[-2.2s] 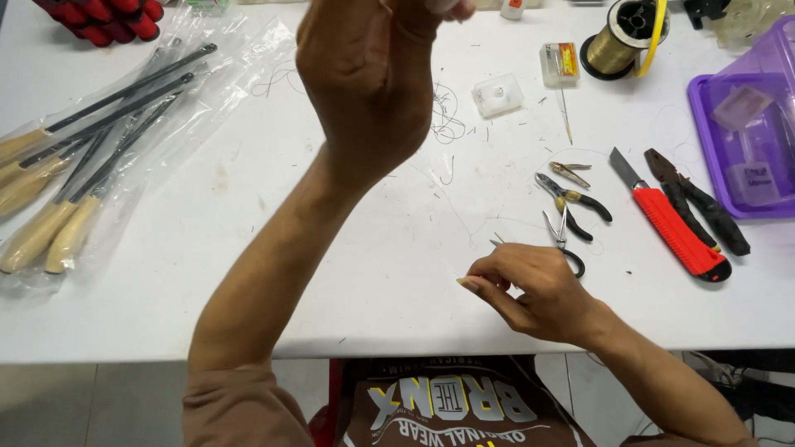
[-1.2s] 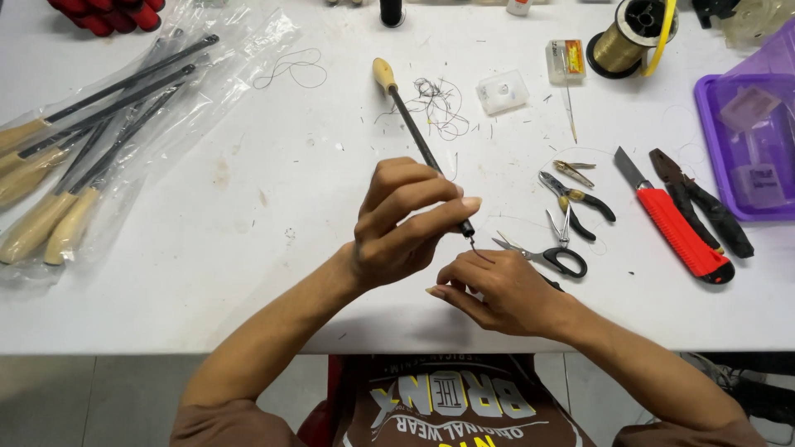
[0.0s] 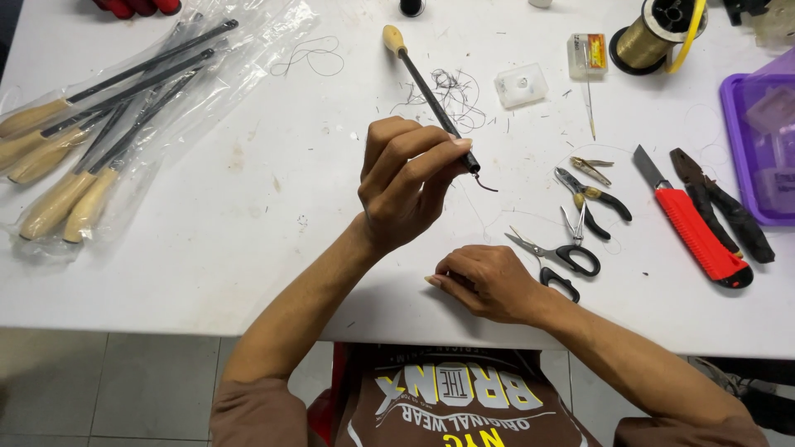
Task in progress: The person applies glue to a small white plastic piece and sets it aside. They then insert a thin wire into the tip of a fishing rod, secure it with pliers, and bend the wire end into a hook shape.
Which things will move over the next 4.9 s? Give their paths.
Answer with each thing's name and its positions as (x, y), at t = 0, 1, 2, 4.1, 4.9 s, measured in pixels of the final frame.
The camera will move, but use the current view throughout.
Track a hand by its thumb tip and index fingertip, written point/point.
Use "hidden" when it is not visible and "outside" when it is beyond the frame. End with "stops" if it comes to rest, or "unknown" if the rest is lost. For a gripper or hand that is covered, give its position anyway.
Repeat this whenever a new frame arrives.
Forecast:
black fishing rod with wooden handle: (429, 97) (427, 85) (426, 84) hidden (377, 337)
left hand: (470, 163)/(470, 143) (466, 144)/(468, 127) (466, 146)/(467, 127) unknown
right hand: (433, 274)/(439, 276) (434, 274)/(439, 276) (434, 275)/(439, 276) (441, 275)/(446, 272) (506, 211)/(476, 193)

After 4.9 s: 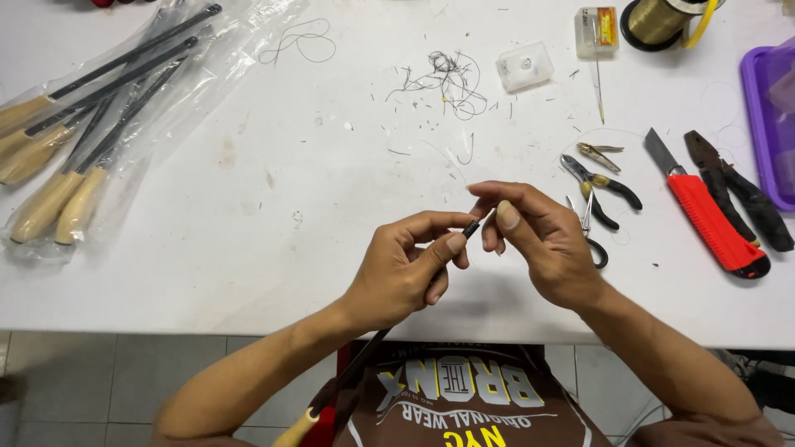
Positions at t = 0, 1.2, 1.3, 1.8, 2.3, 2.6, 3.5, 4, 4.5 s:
black fishing rod with wooden handle: (373, 343) (431, 317) stops
left hand: (456, 234)/(474, 224) (453, 287)/(481, 266) (452, 285)/(479, 265) (445, 288)/(470, 268) (449, 296)/(473, 277) (447, 290)/(471, 271) (448, 292)/(473, 273) (448, 291)/(474, 271) (456, 292)/(476, 266)
right hand: (506, 208)/(475, 188) (778, 52)/(772, 38) (727, 62)/(726, 57) (792, 56)/(749, 69) outside/(775, 76) (626, 120)/(618, 127) (633, 114)/(667, 96) (608, 131)/(637, 113) (625, 104)/(658, 87)

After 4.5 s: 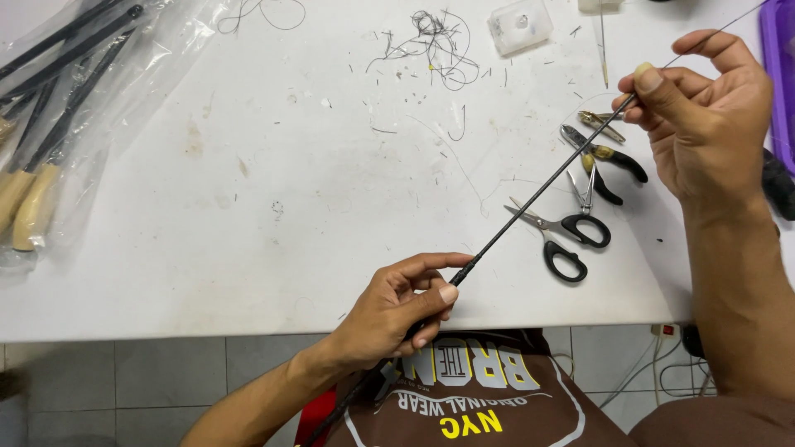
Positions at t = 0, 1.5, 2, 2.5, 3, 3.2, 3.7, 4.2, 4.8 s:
black fishing rod with wooden handle: (426, 315) (420, 325) (420, 323) (420, 319) (421, 318) (423, 315) (425, 312) (436, 295) (464, 262)
left hand: (453, 291)/(474, 261) (454, 264)/(470, 229) (453, 262)/(472, 226) (451, 259)/(470, 223) (454, 257)/(472, 222) (458, 255)/(475, 220) (461, 249)/(476, 206) (471, 233)/(491, 195) (502, 198)/(509, 176)
right hand: (639, 71)/(676, 50) (494, 194)/(491, 175) (493, 191)/(481, 199) (489, 191)/(478, 202) (481, 212)/(474, 202) (484, 209)/(478, 196) (505, 179)/(484, 183) (510, 171)/(495, 179) (541, 145)/(519, 153)

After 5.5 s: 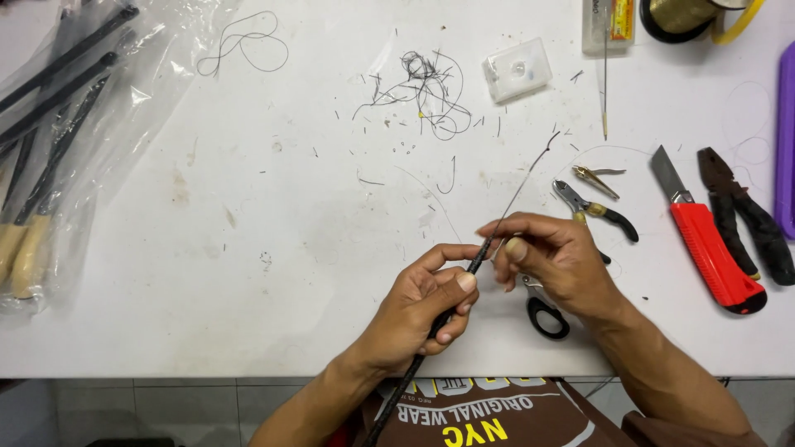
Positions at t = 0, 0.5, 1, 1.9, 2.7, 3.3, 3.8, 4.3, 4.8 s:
black fishing rod with wooden handle: (431, 333) (372, 285) (362, 278) (338, 258) (344, 270) (338, 270) (334, 277) stops
silver nail clipper: (574, 250) (574, 250) (574, 250) (574, 250) (515, 230) (445, 181) (434, 143) (424, 151) (424, 149)
left hand: (469, 278)/(485, 255) (406, 198)/(414, 178) (406, 186)/(419, 168) (357, 161)/(364, 139) (362, 163)/(371, 143) (349, 158)/(357, 139) (345, 164)/(352, 143) stops
right hand: (511, 240)/(489, 230) (669, 138)/(643, 150) (613, 154)/(598, 165) (602, 231)/(618, 222) (508, 248)/(511, 251) (439, 166)/(447, 150) (426, 156)/(442, 133) (413, 158)/(430, 138) (416, 159)/(433, 139)

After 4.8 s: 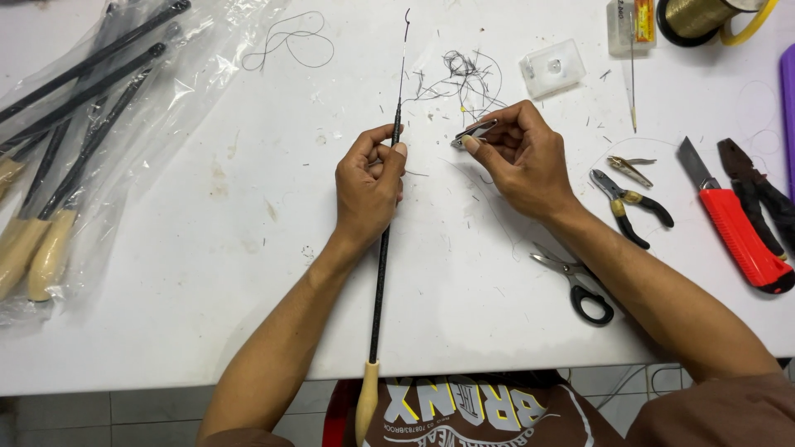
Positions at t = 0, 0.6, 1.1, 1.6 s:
black fishing rod with wooden handle: (381, 267) (382, 269) (383, 269) (414, 282)
silver nail clipper: (475, 134) (475, 136) (486, 129) (613, 72)
left hand: (399, 153)/(402, 136) (399, 153)/(402, 136) (401, 155)/(406, 136) (454, 169)/(455, 152)
right hand: (468, 143)/(484, 124) (472, 143)/(484, 126) (484, 137)/(497, 120) (607, 71)/(634, 68)

